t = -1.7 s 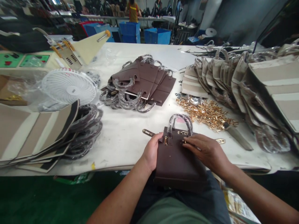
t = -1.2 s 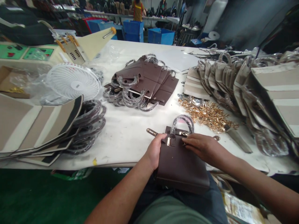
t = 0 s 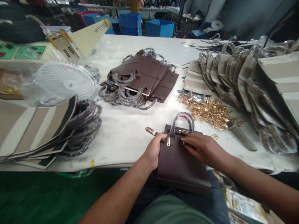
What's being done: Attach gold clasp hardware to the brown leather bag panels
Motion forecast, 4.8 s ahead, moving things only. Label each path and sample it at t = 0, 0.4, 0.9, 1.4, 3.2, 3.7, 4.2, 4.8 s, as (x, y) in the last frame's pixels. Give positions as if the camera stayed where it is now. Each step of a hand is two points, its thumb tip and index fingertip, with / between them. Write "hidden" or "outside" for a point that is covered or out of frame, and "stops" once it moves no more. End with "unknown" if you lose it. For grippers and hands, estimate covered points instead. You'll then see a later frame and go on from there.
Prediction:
brown leather bag panel with beige lining: (181, 163) (183, 166) (183, 167) (183, 169) (150, 195) (113, 144) (23, 130) (37, 128)
left hand: (167, 136)/(174, 137) (167, 137)/(175, 139) (169, 137)/(176, 140) (169, 138)/(176, 138) (142, 173)/(122, 138) unknown
right hand: (187, 145)/(181, 142) (186, 146)/(180, 145) (184, 146)/(180, 144) (184, 146)/(180, 145) (130, 203)/(130, 160) unknown

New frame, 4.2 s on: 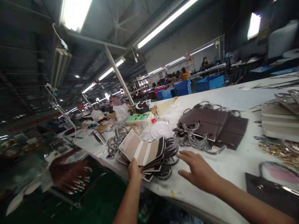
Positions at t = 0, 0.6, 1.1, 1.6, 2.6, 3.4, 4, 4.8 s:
brown leather bag panel with beige lining: (142, 150) (142, 150) (143, 148) (144, 144) stops
brown leather bag panel with beige lining: (276, 198) (276, 198) (276, 198) (276, 198) outside outside stops
small gold clasp: hidden hidden hidden hidden hidden (262, 190) (264, 191) (268, 193)
left hand: (136, 156)/(137, 155) (126, 143)/(119, 142) unknown
right hand: (182, 169)/(177, 155) (187, 177)/(182, 169) (240, 185)/(232, 175) outside (273, 148)/(270, 151) (270, 197)/(267, 195) (272, 197)/(274, 201) (279, 196)/(274, 201)

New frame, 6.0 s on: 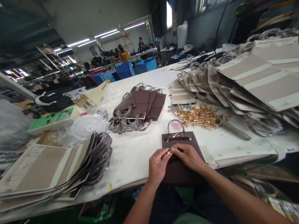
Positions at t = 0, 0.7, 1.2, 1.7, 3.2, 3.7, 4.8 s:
small gold clasp: (170, 152) (168, 149) (169, 135) (180, 134) (176, 136) stops
left hand: (170, 154)/(171, 149) (167, 151)/(168, 146) (170, 142)/(158, 134) (172, 137)/(169, 135) (160, 132)/(174, 136) stops
right hand: (171, 149)/(172, 155) (169, 151)/(167, 150) (172, 133)/(169, 135) (182, 135)/(181, 134) (179, 138)/(174, 137) (179, 137)/(174, 137) (176, 138)/(175, 137)

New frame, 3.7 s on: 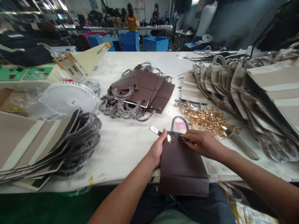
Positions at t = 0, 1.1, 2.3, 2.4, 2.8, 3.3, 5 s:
brown leather bag panel with beige lining: (182, 162) (182, 162) (183, 163) (183, 163) (183, 164) (182, 165) (86, 151)

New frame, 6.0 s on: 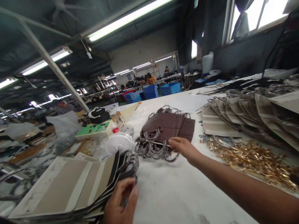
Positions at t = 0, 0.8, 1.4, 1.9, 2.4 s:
bunch of brown leather bag panels: (164, 125) (154, 122) (170, 125) (175, 124) (179, 128)
brown leather bag panel with beige lining: hidden hidden (155, 131) (158, 132) (160, 127)
right hand: (167, 141)/(166, 142) (154, 116)/(152, 112) (175, 128)/(176, 127) (184, 123)/(183, 123) (185, 124)/(187, 126)

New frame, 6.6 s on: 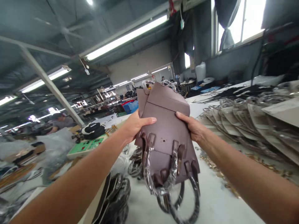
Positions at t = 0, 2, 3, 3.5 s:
bunch of brown leather bag panels: (164, 131) hidden outside outside

